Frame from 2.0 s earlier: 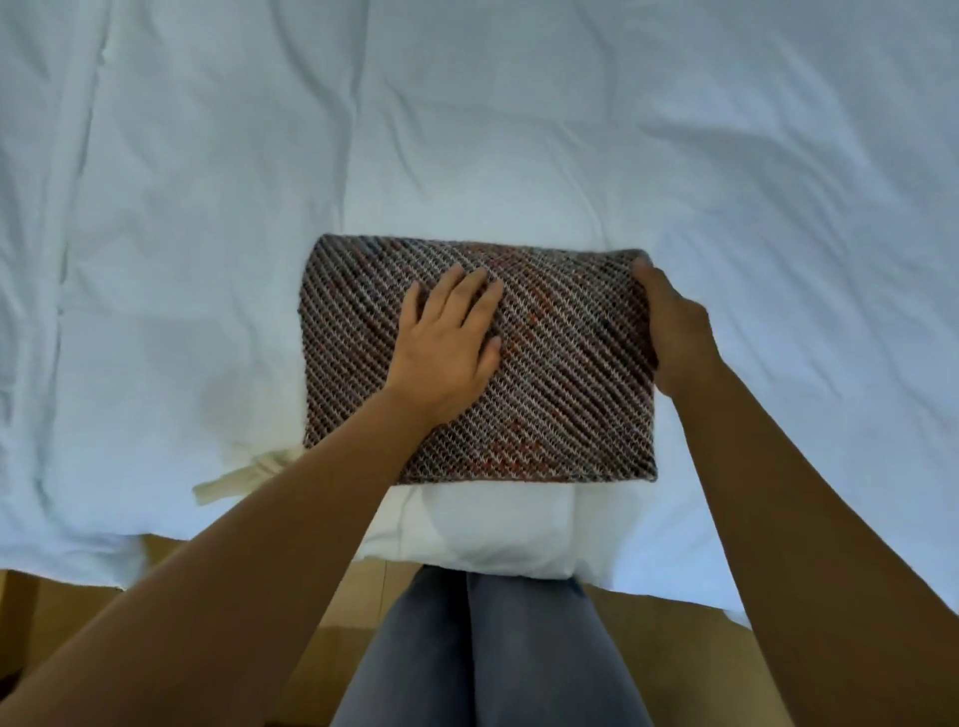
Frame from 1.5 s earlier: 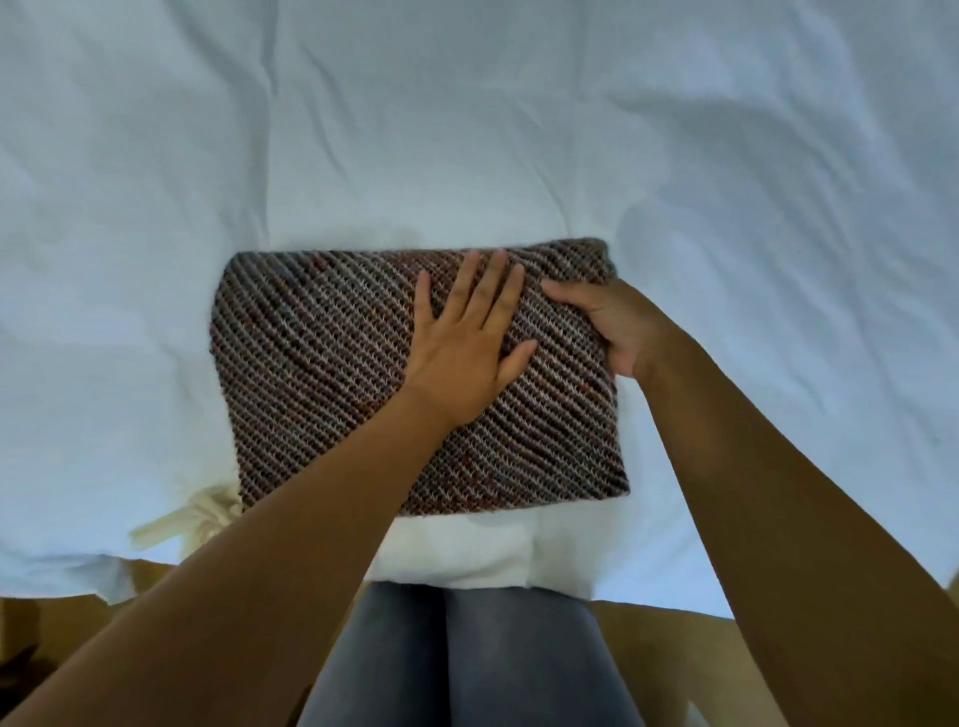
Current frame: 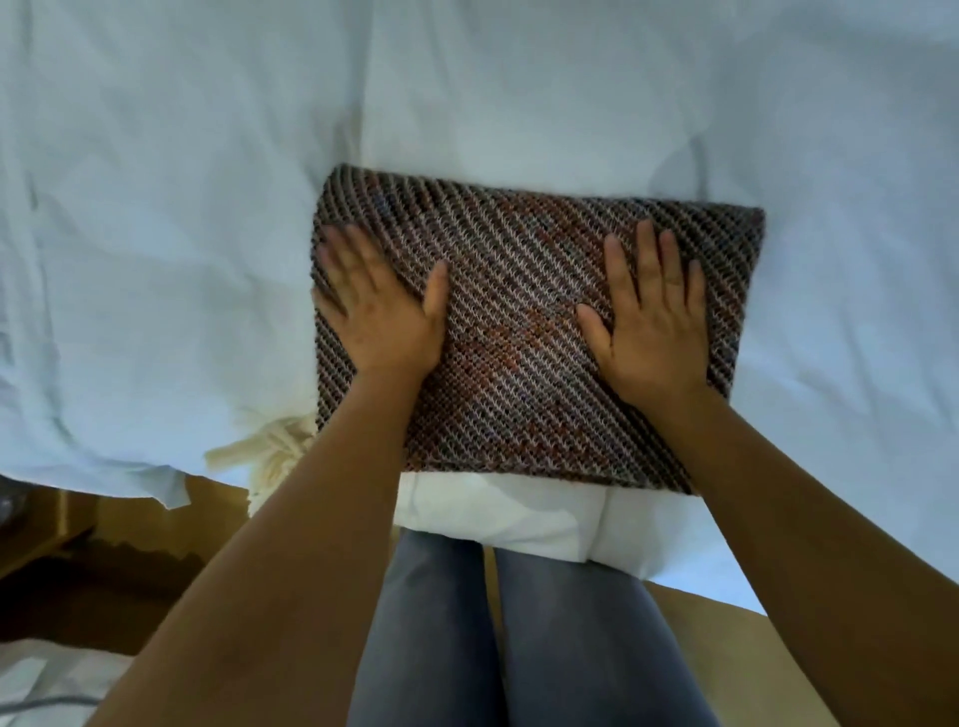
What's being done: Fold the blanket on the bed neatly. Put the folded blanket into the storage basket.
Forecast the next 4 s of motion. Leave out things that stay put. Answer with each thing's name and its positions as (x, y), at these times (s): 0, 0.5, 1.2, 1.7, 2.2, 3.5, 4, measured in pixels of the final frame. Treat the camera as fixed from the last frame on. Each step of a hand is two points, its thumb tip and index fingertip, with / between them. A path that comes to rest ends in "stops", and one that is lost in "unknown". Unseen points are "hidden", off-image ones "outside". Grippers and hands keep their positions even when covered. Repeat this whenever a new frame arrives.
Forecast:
folded brown-grey knitted blanket with tassels: (527, 333) (530, 344) outside outside outside outside outside
left hand: (438, 264)/(347, 230) (425, 353)/(389, 316) outside/(746, 654) outside outside outside outside
right hand: (579, 305)/(615, 233) (644, 326)/(719, 317) outside outside outside outside outside

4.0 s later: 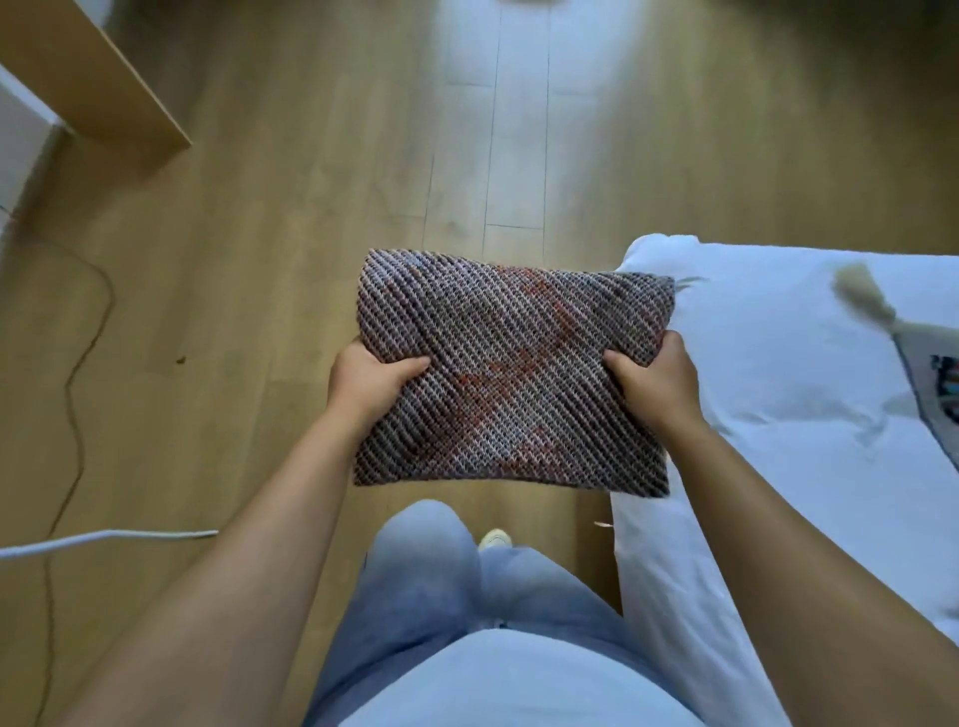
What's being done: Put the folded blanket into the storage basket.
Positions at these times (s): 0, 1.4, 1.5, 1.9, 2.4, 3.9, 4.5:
folded brown-grey knitted blanket with tassels: (514, 375) outside outside outside outside outside outside
left hand: (428, 360)/(400, 341) outside outside outside outside outside outside
right hand: (607, 345)/(640, 334) outside outside outside outside outside outside

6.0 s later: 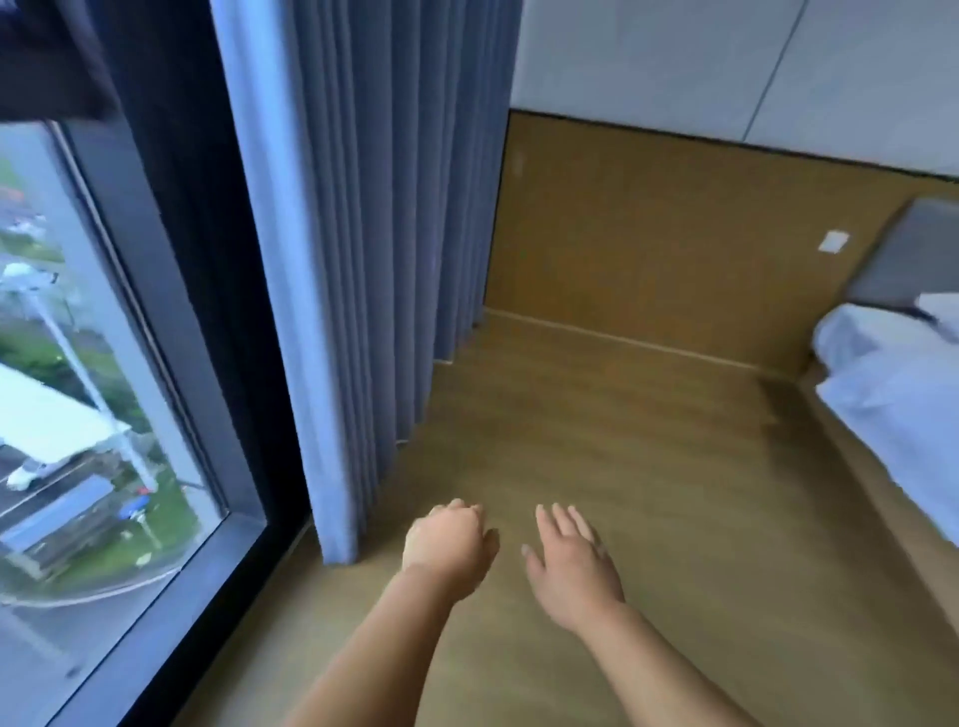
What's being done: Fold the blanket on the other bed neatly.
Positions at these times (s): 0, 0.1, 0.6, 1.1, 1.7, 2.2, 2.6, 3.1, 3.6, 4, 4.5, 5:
left hand: (494, 523)/(478, 521) (635, 458)/(611, 456) outside outside outside outside outside outside outside outside outside outside
right hand: (523, 535)/(539, 492) (655, 470)/(667, 420) outside outside outside outside outside outside outside outside outside outside

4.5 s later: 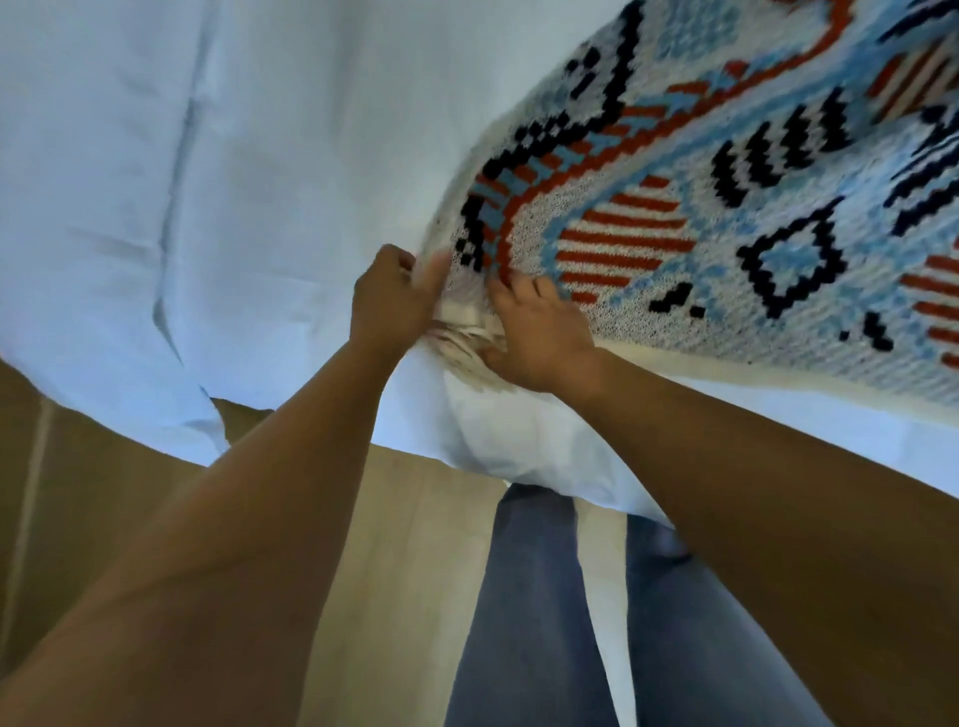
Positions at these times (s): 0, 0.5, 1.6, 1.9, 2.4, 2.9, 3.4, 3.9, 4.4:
grey blanket with orange, blue and black geometric pattern: (824, 135) (774, 160) (733, 108) (846, 85) (884, 121) outside stops
left hand: (443, 250)/(418, 275) (335, 321)/(336, 311) (947, 389)/outside outside outside outside outside outside outside
right hand: (474, 344)/(490, 265) (462, 320)/(476, 279) outside outside outside outside outside outside outside

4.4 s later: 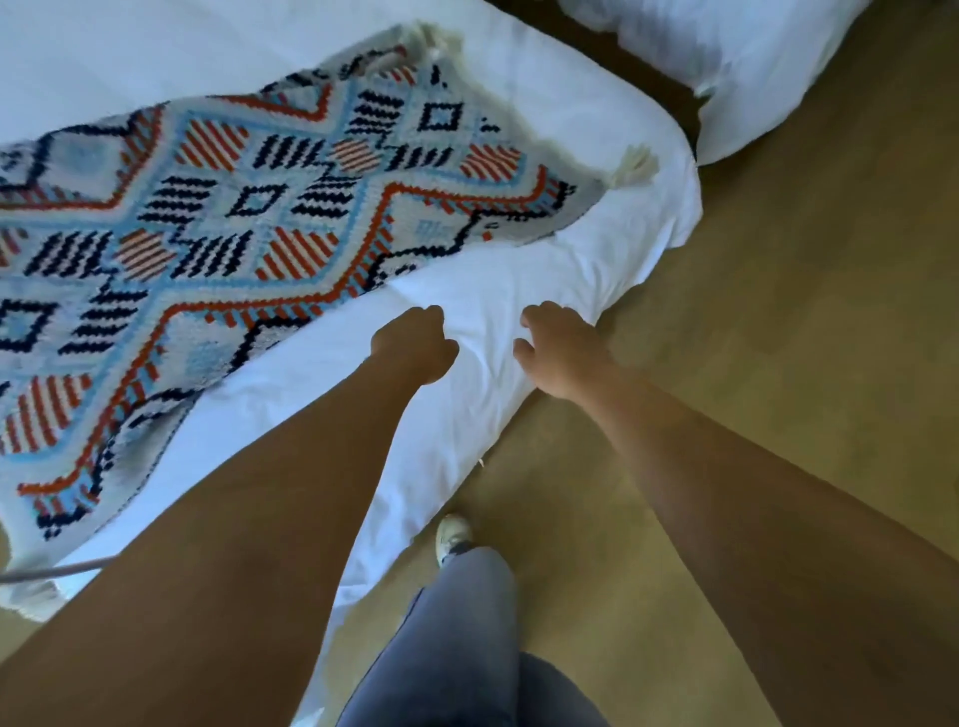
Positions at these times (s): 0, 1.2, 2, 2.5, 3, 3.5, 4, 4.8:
grey blanket with orange, blue and black geometric pattern: (256, 199) (253, 213) (337, 169) (350, 154) (319, 135) (374, 124) (316, 127) (233, 192)
left hand: (446, 334)/(432, 318) (390, 52)/(381, 58) (427, 25)/(419, 27) (460, 44)/(429, 37) (495, 92)/(459, 89) (551, 127)/(531, 129) (478, 156)/(454, 159) (199, 404)/(195, 408)
right hand: (519, 333)/(526, 322) (402, 19)/(401, 22) (430, 1)/(434, 3) (428, 23)/outside (464, 90)/(453, 80) (514, 100)/(503, 102) (469, 142)/(460, 137) (285, 343)/(280, 348)

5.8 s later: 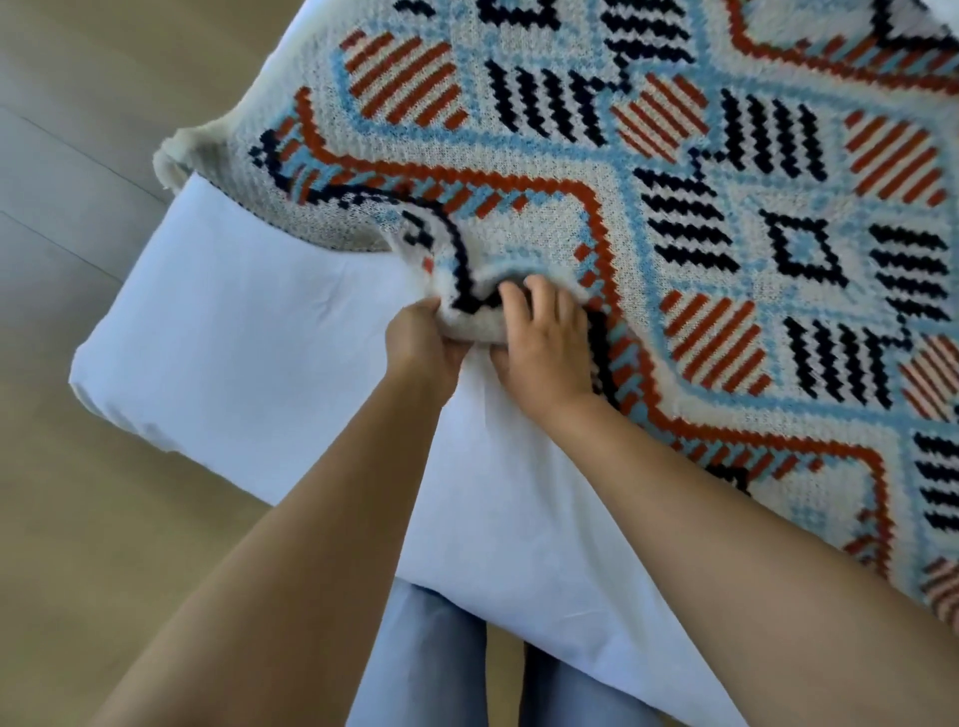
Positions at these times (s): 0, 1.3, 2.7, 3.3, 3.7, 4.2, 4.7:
grey blanket with orange, blue and black geometric pattern: (802, 247) (832, 291) outside (958, 423) (761, 322) (624, 168) (404, 65)
left hand: (443, 305)/(463, 293) (530, 414)/(515, 432) outside (840, 649)/(844, 655) (534, 442)/(503, 385) (368, 254)/(361, 225) (179, 167)/(185, 189)
right hand: (503, 341)/(509, 293) (651, 487)/(658, 461) outside (825, 564)/(811, 557) (532, 381)/(544, 392) (415, 188)/(426, 217) (186, 117)/(194, 144)

